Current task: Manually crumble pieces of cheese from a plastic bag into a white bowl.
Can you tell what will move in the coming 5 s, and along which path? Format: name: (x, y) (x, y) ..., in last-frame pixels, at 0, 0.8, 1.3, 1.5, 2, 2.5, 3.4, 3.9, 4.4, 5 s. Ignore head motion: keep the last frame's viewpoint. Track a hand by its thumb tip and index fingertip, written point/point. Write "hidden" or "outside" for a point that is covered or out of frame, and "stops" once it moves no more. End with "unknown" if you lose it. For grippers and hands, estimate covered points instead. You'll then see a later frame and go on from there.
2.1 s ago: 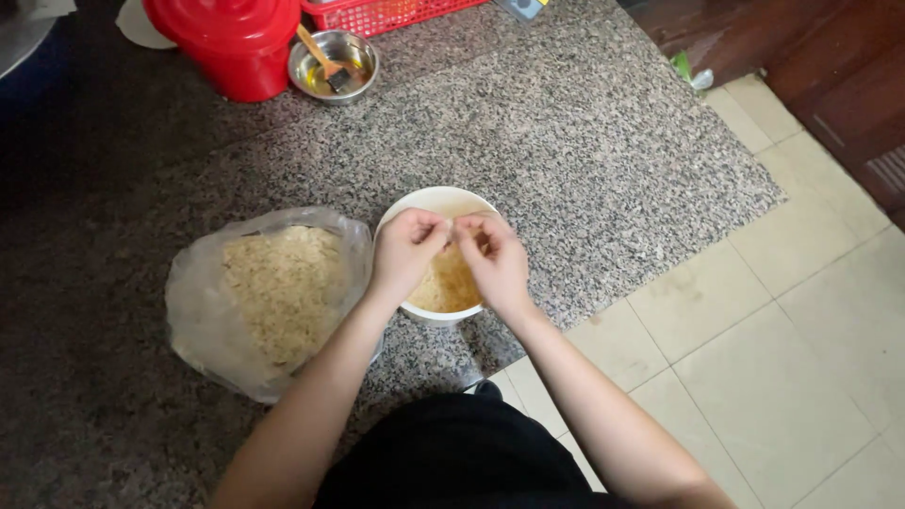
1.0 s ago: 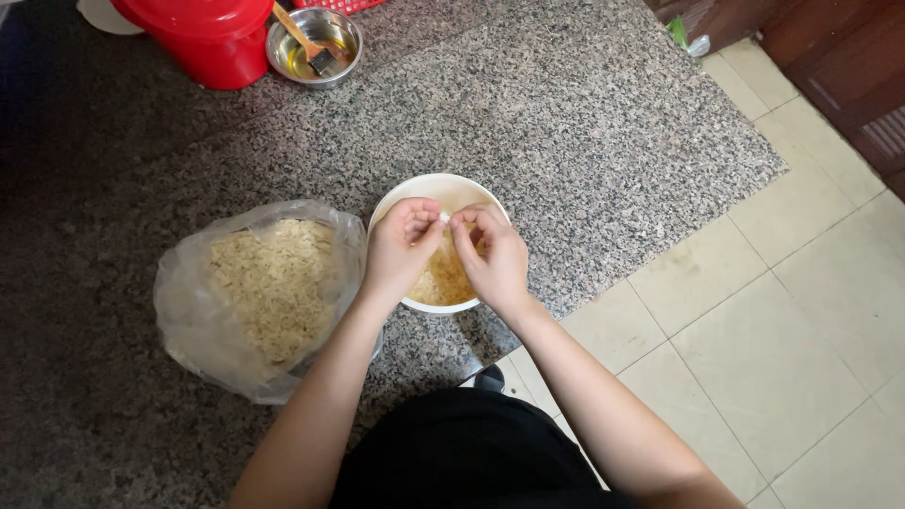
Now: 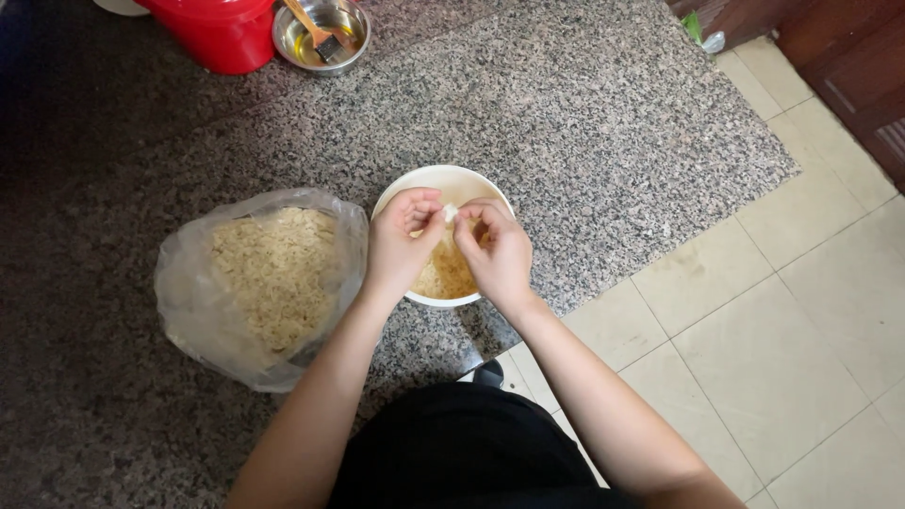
left hand: (445, 217)/(438, 194) (446, 222)/(438, 191) (435, 214)/(427, 186) (444, 218)/(435, 187) (433, 210)/(424, 184) (440, 222)/(429, 180) (425, 212)/(417, 178) (434, 215)/(426, 182) (440, 213)/(428, 179) (292, 281)/(275, 265)

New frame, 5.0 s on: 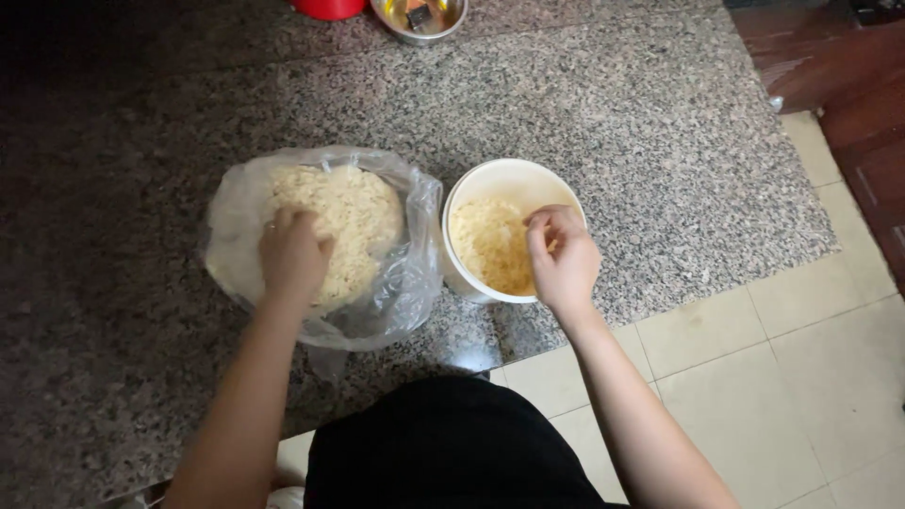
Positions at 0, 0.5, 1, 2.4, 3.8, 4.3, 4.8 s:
pale clump of cheese: hidden hidden (359, 203) (510, 215) (499, 212) stops
left hand: (329, 240)/(315, 220) (322, 238)/(318, 232) (351, 215)/(347, 196) (502, 219)/(511, 199) (510, 216)/(509, 214) (513, 215)/(515, 213) (499, 220)/(510, 195)
right hand: (535, 222)/(527, 234) (533, 225)/(528, 234) (536, 223)/(527, 231) (525, 220)/(524, 218) (546, 215)/(548, 211) (540, 214)/(537, 213) (513, 223)/(518, 216)

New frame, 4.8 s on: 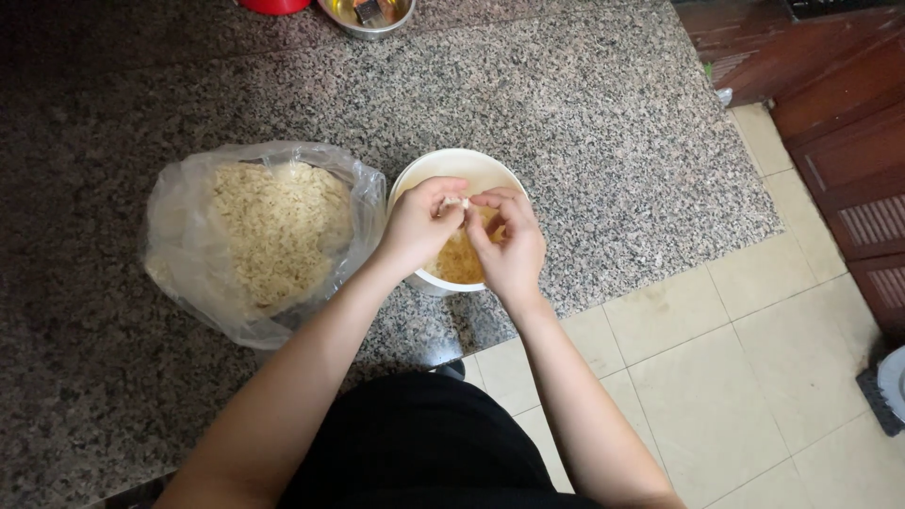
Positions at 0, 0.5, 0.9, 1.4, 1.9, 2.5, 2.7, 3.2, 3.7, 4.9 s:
left hand: (456, 210)/(466, 185) (465, 205)/(469, 199) (464, 206)/(469, 199) (470, 206)/(469, 201) (466, 207)/(466, 204) (464, 206)/(466, 205) (466, 210)/(467, 207) (458, 200)/(459, 197) (456, 210)/(472, 198) (446, 202)/(456, 180)
right hand: (469, 213)/(474, 205) (472, 212)/(475, 209) (484, 205)/(487, 205) (477, 208)/(476, 205) (473, 209)/(473, 205) (478, 207)/(479, 204) (475, 209)/(476, 209) (506, 199)/(503, 200) (471, 215)/(472, 206) (471, 211)/(479, 195)

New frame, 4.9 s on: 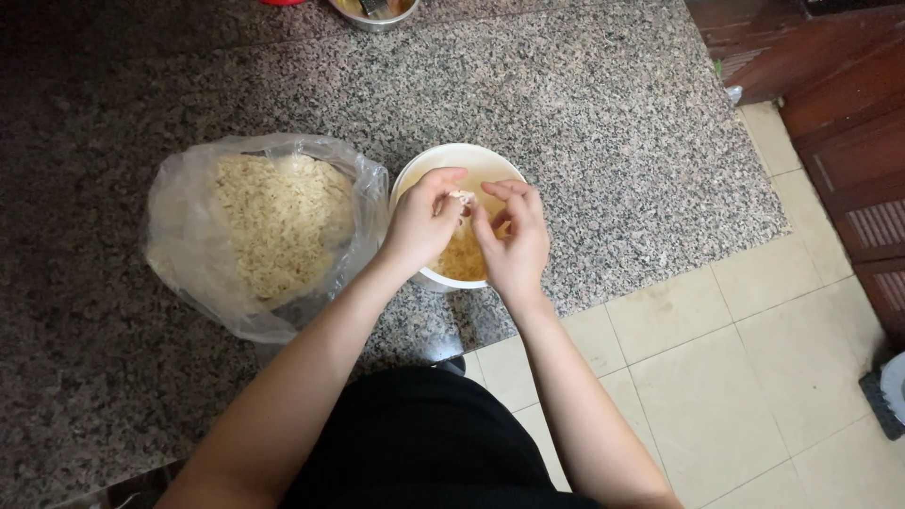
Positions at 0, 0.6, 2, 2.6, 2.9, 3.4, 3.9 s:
left hand: (451, 197)/(461, 175) (473, 203)/(473, 197) (476, 207)/(472, 202) (475, 206)/(469, 205) (474, 204)/(468, 206) (469, 206)/(468, 204) (466, 209)/(464, 203)

